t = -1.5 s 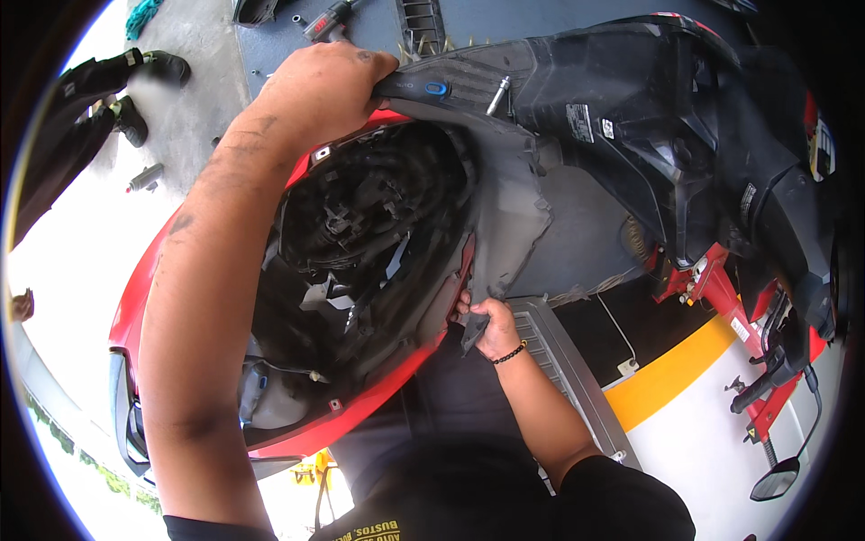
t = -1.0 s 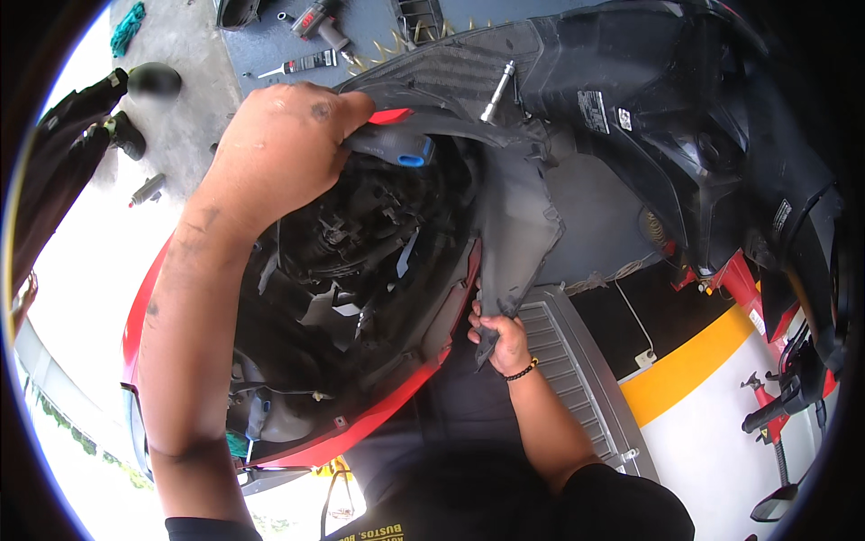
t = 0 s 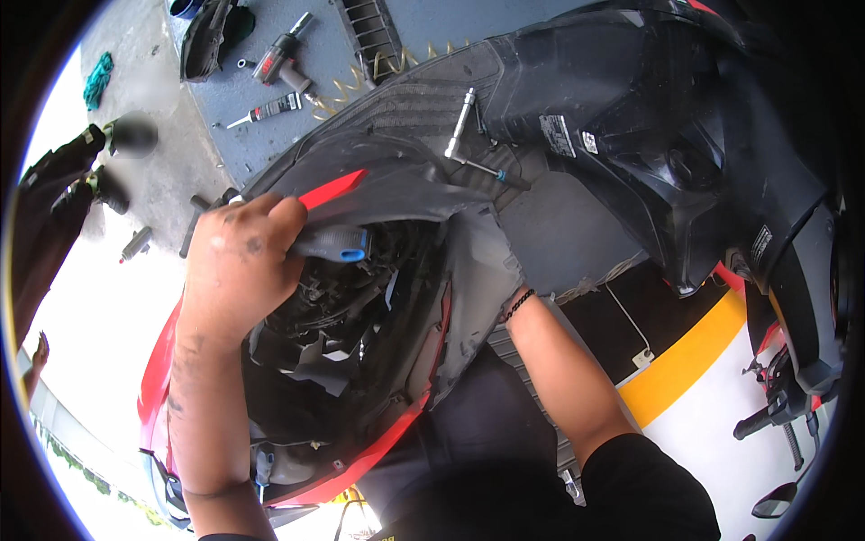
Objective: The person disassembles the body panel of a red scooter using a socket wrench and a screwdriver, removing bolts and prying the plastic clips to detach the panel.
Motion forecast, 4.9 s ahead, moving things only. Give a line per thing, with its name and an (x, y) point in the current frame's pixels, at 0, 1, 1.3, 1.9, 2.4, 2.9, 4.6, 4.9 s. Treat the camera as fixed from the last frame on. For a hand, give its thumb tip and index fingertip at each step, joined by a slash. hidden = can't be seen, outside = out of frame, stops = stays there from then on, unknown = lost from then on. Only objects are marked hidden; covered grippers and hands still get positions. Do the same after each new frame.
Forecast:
dark gray plastic body panel: (466, 243) (432, 242) (430, 235) (468, 248) (461, 256) (471, 261) (457, 263) (457, 242)
screwdriver with black and blue handle: (318, 243) (302, 274) (317, 246) (314, 207) (306, 201) (314, 192) hidden (218, 463)
left hand: (282, 250)/(280, 229) (263, 304)/(267, 261) (266, 275)/(268, 251) (308, 224)/(278, 208) (324, 227)/(301, 203) (335, 236)/(311, 200) (234, 284)/(210, 235) (231, 466)/(212, 453)
right hand: (469, 218)/(443, 204) (453, 298)/(438, 286) (455, 322)/(433, 322) (455, 323)/(427, 321) (446, 377)/(441, 340) (507, 316)/(460, 315) (367, 170)/(394, 132) (384, 157)/(413, 128)

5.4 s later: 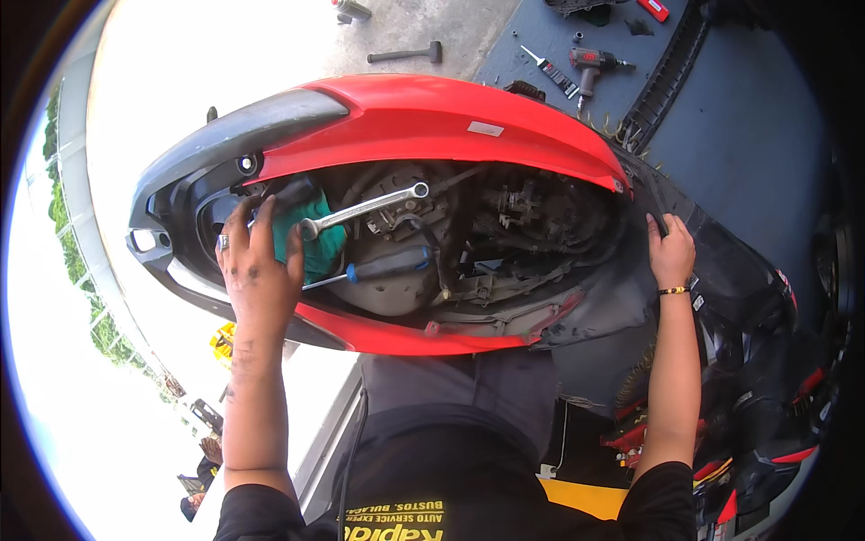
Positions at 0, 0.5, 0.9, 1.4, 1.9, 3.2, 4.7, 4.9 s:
dark gray plastic body panel: (631, 270) (637, 285) (644, 255) (652, 252) (651, 258) (620, 288) (602, 298) (602, 297)
screwdriver with black and blue handle: (286, 196) (309, 188) hidden hidden hidden hidden hidden hidden
left hand: (285, 231)/(269, 197) (444, 250)/(447, 224) (638, 229)/(632, 214) (640, 212)/(631, 202) (640, 216)/(634, 206) (571, 306)/(567, 285) (564, 302)/(556, 294) (564, 302)/(553, 295)
right hand: (652, 216)/(663, 219) (646, 226)/(653, 210) (658, 209)/(634, 170) (707, 179)/(657, 165) (672, 174)/(643, 182) (635, 342)/(615, 320) (599, 312)/(589, 298) (595, 302)/(586, 285)

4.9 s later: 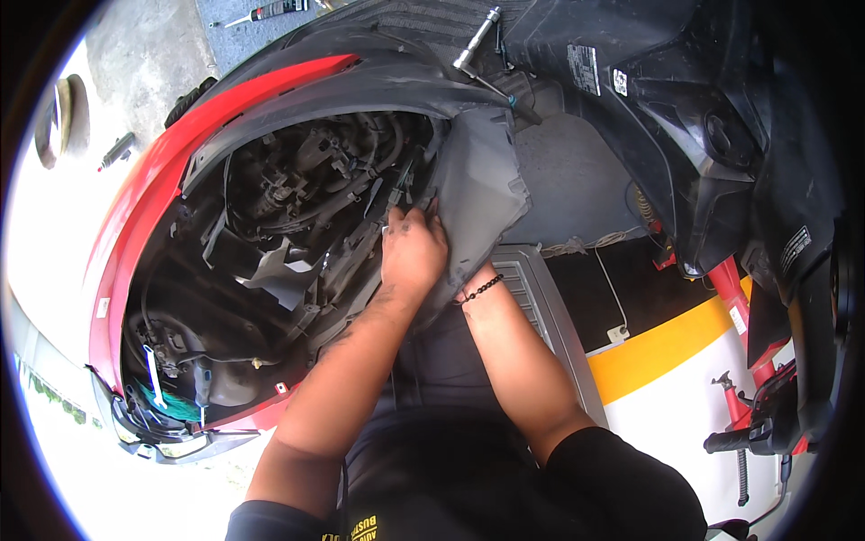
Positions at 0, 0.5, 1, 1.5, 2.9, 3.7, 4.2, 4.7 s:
dark gray plastic body panel: (478, 176) (481, 177) (479, 171) (486, 169) (481, 176) (478, 142) (472, 164) (481, 179)
left hand: (433, 221)/(419, 221) (441, 228)/(426, 213) (434, 219)/(427, 213) (442, 215)/(431, 207) (420, 212)/(420, 201) (436, 200)/(450, 188) (447, 192)/(453, 197) (440, 194)/(438, 200)
right hand: (469, 193)/(440, 183) (471, 191)/(443, 181) (466, 198)/(436, 189) (467, 197)/(440, 193) (451, 258)/(443, 238) (476, 263)/(470, 259) (457, 250)/(452, 235) (455, 252)/(437, 238)

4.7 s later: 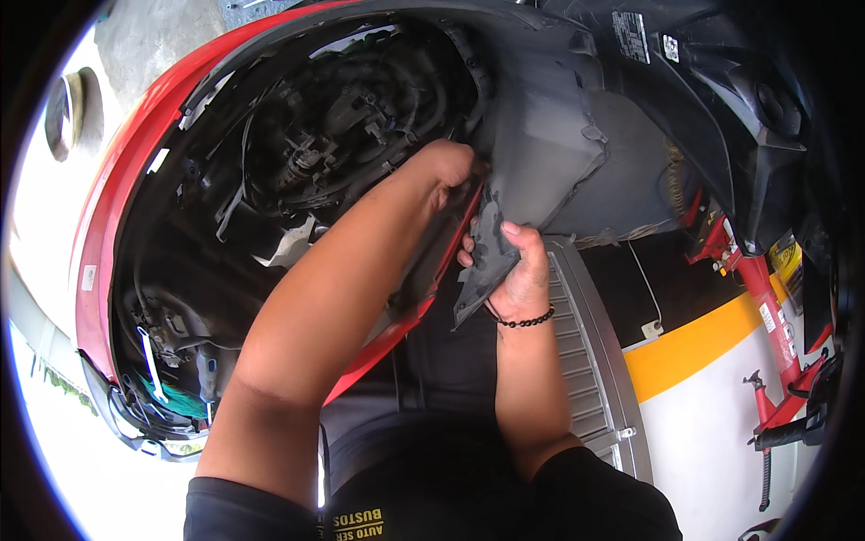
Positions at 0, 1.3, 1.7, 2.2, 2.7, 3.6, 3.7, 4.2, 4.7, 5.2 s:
dark gray plastic body panel: (541, 142) (541, 119) (538, 115) (539, 114) (520, 107) (538, 90) (542, 98) (554, 101) (544, 109) (521, 83)
left hand: (488, 165)/(486, 171) (491, 201)/(484, 199) (497, 199)/(487, 195) (492, 202)/(468, 198) (485, 261)/(481, 228) (506, 265)/(497, 247) (505, 269)/(492, 242) (500, 278)/(500, 272) (547, 238)/(524, 215) (565, 176)/(551, 149)
right hand: (514, 222)/(490, 209) (508, 177)/(488, 194) (513, 174)/(481, 193) (528, 153)/(491, 170) outside (625, 53)/(631, 63) (619, 68)/(618, 83) (600, 126)/(603, 130) (609, 141)/(613, 127) (583, 175)/(548, 152)

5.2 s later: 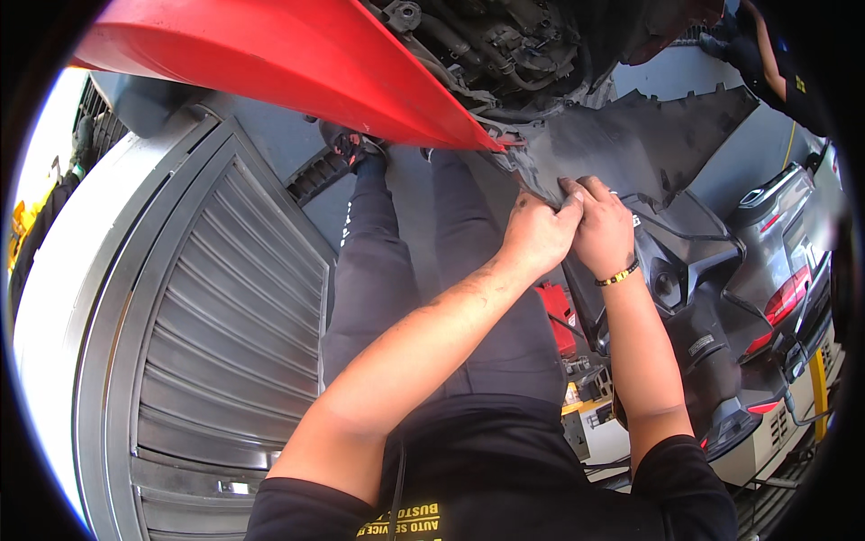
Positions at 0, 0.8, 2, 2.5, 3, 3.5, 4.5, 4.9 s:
dark gray plastic body panel: (622, 149) (593, 141) (616, 142) (612, 146) (605, 151) (560, 185) (346, 505) (51, 309)
left hand: (570, 203)/(559, 183) (562, 170)/(522, 124) (572, 171)/(535, 127) (549, 156)/(529, 128) (533, 141)/(531, 127) (527, 195)/(523, 193) (336, 463)/(305, 416) (113, 399)/(109, 353)
right hand: (567, 215)/(564, 182) (550, 174)/(559, 171) (578, 197)/(586, 190) (578, 200)/(587, 199) (560, 193)/(566, 192) (558, 181)/(570, 178) outside (556, 323)/(566, 283)

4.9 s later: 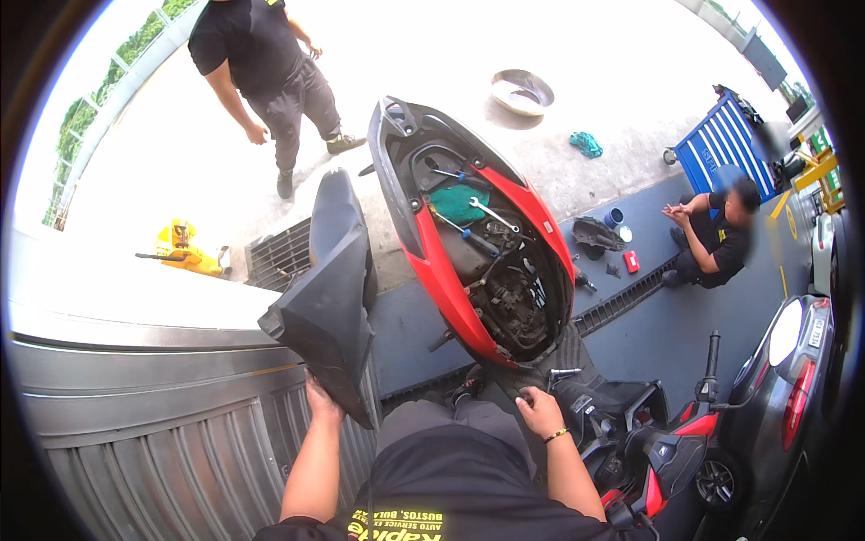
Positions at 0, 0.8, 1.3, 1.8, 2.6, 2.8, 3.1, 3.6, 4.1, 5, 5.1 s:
dark gray plastic body panel: (328, 311) (348, 228) (335, 272) hidden hidden hidden hidden hidden hidden hidden hidden
socket ratchet wrench with blue handle: (562, 372) (562, 372) (562, 372) (562, 372) (554, 364) (513, 339) (508, 346) (501, 334) (522, 335) stops
left hand: (306, 364)/(327, 352) (321, 263)/(306, 271) (331, 278)/(313, 275) (389, 352)/(388, 352) (527, 334)/(519, 342) (516, 324)/(514, 333) (511, 317)/(506, 325) (509, 310)/(509, 317) (516, 314)/(513, 318) (518, 317)/(515, 324) (515, 320)/(510, 328)
right hand: (520, 400)/(525, 392) (521, 450)/(529, 457) (477, 454)/(479, 462) (535, 406)/(542, 407) (536, 370)/(544, 365) (503, 338)/(509, 334) (508, 315)/(510, 319) (510, 300)/(515, 308) (516, 310)/(519, 315) stops

